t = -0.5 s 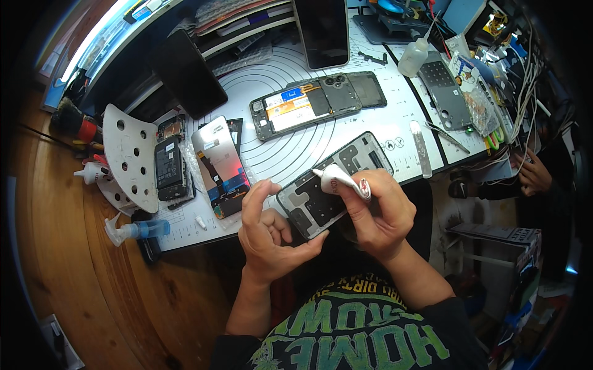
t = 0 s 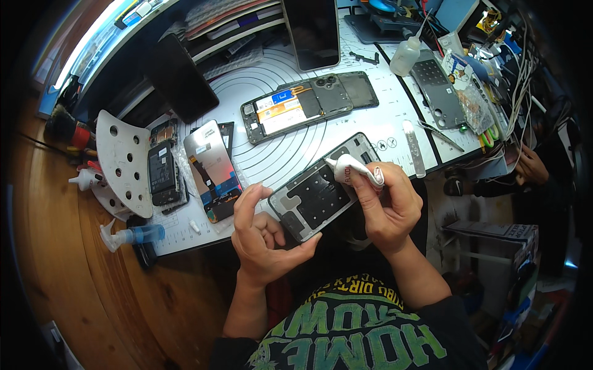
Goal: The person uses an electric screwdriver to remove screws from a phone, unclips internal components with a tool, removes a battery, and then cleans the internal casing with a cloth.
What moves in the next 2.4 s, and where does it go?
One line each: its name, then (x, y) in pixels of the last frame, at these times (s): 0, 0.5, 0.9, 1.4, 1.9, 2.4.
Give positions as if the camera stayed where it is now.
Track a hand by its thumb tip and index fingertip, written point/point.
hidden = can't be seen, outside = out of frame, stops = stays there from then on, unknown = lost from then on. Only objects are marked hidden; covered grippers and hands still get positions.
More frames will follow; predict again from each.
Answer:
white glue tube: (353, 168) (367, 156) (358, 164) (371, 154) (382, 151) (382, 151)
right hand: (356, 175)/(365, 170) (370, 165)/(380, 160) (363, 170)/(371, 165) (374, 162)/(381, 156) (383, 156)/(391, 150) (382, 155)/(390, 150)

